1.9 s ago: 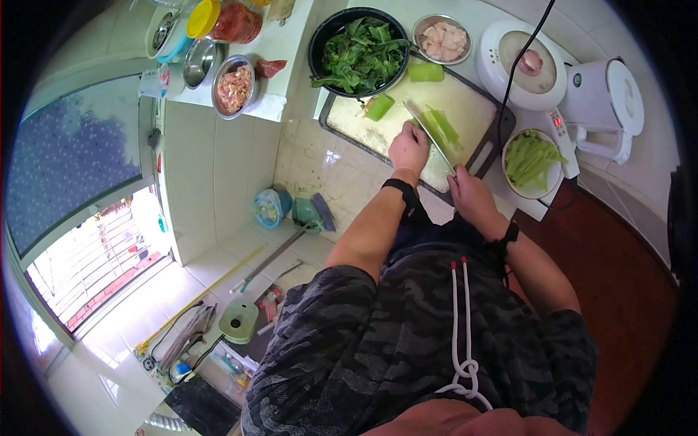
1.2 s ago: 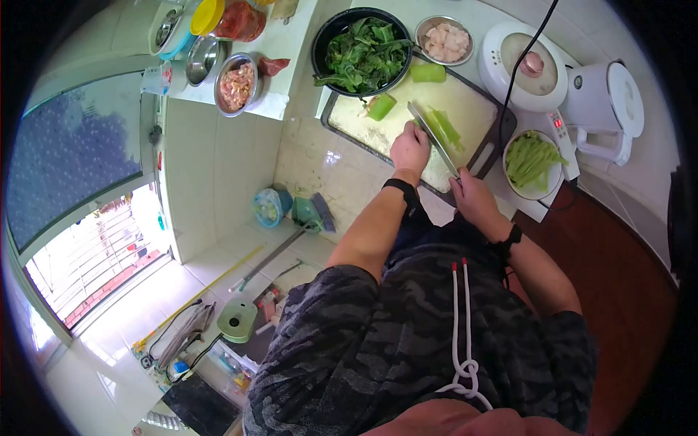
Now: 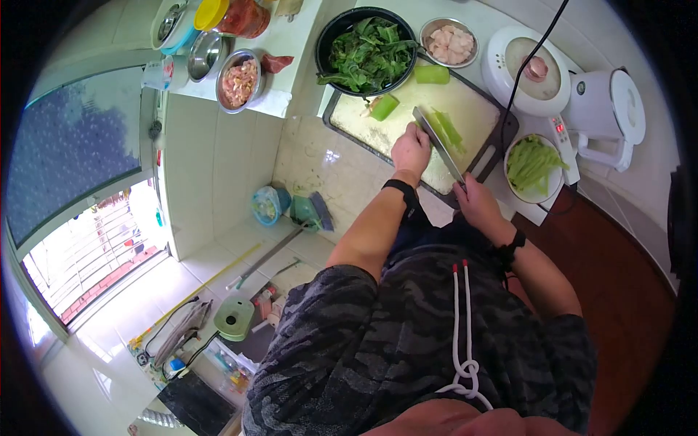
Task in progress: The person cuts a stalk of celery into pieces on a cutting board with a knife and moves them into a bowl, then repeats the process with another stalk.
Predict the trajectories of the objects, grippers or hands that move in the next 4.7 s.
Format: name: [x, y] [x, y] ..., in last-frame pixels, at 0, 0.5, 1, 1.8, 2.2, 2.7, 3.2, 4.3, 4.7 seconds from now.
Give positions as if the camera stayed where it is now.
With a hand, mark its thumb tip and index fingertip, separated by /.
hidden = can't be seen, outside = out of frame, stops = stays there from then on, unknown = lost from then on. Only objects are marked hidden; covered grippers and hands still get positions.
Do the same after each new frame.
cleaver knife: [442, 147] [445, 134] [441, 135] [436, 132] [438, 133] [434, 132] [434, 135] [432, 145] [433, 145]
right hand: [455, 185]/[463, 185] [457, 173]/[463, 169] [450, 173]/[457, 170] [448, 172]/[455, 168] [449, 173]/[455, 168] [446, 169]/[454, 166] [447, 175]/[454, 168] [447, 184]/[456, 182] [449, 183]/[458, 181]

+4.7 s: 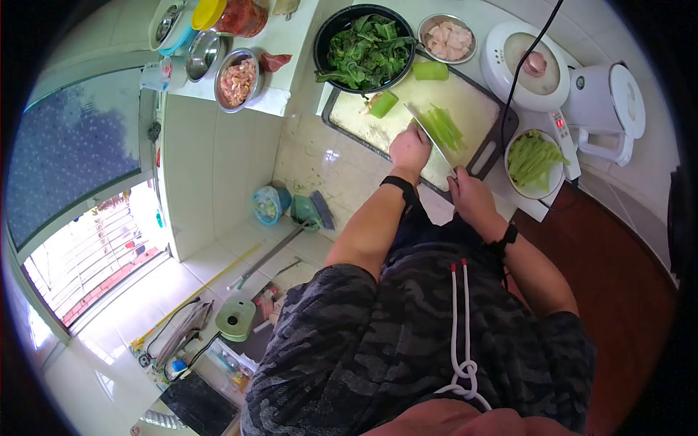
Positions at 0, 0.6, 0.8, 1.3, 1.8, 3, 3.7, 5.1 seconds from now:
cleaver knife: [433, 142] [429, 131] [434, 140] [430, 132] [431, 131] [431, 129] [434, 132] [471, 150]
left hand: [421, 129]/[418, 132] [420, 129]/[417, 134] [420, 129]/[417, 134] [421, 131]/[417, 136] [420, 130]/[416, 135] [416, 125]/[413, 129] [409, 131]/[408, 134] [443, 136]/[423, 108]
right hand: [449, 179]/[458, 177] [446, 170]/[454, 167] [451, 176]/[461, 174] [448, 168]/[458, 166] [448, 169]/[458, 167] [446, 165]/[454, 162] [450, 173]/[458, 165] [469, 190]/[476, 193]

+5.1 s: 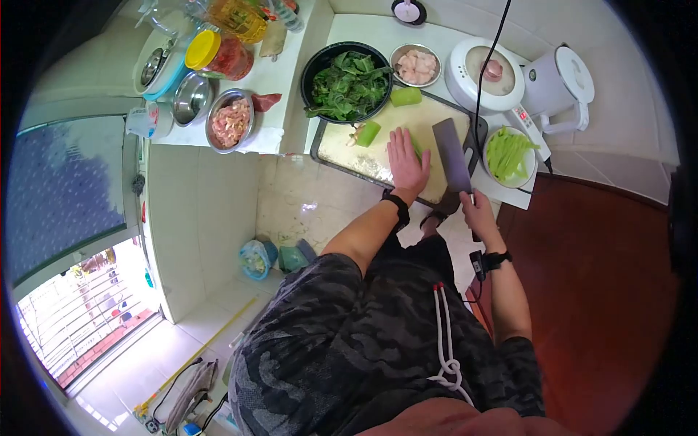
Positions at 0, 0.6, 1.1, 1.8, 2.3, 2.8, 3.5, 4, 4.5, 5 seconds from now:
cleaver knife: [453, 159] [424, 156] [552, 200] [549, 202] [481, 177] [437, 153] [441, 155] [420, 145] [436, 138] [442, 147]
green celery piece: [416, 146] [420, 154] [513, 153] stops
green celery piece: [368, 133] [368, 133] [368, 133] [368, 133] [371, 131] [414, 145] [418, 148] [418, 149] [385, 147] [420, 137]
left hand: [426, 152]/[404, 130] [426, 151]/[425, 138] [526, 172]/[532, 160] [497, 168]/[500, 157] [379, 142]/[361, 131] [420, 152]/[406, 139] [415, 150]/[404, 143] [412, 153]/[404, 146] [382, 146]/[369, 136] [428, 142]/[415, 145]
right hand: [459, 194]/[466, 196] [435, 198]/[437, 206] [541, 231]/[538, 238] [541, 240]/[540, 241] [488, 219]/[490, 221] [452, 186]/[459, 191] [463, 186]/[472, 191] [439, 173]/[448, 179] [456, 170]/[456, 175] [461, 175]/[466, 178]

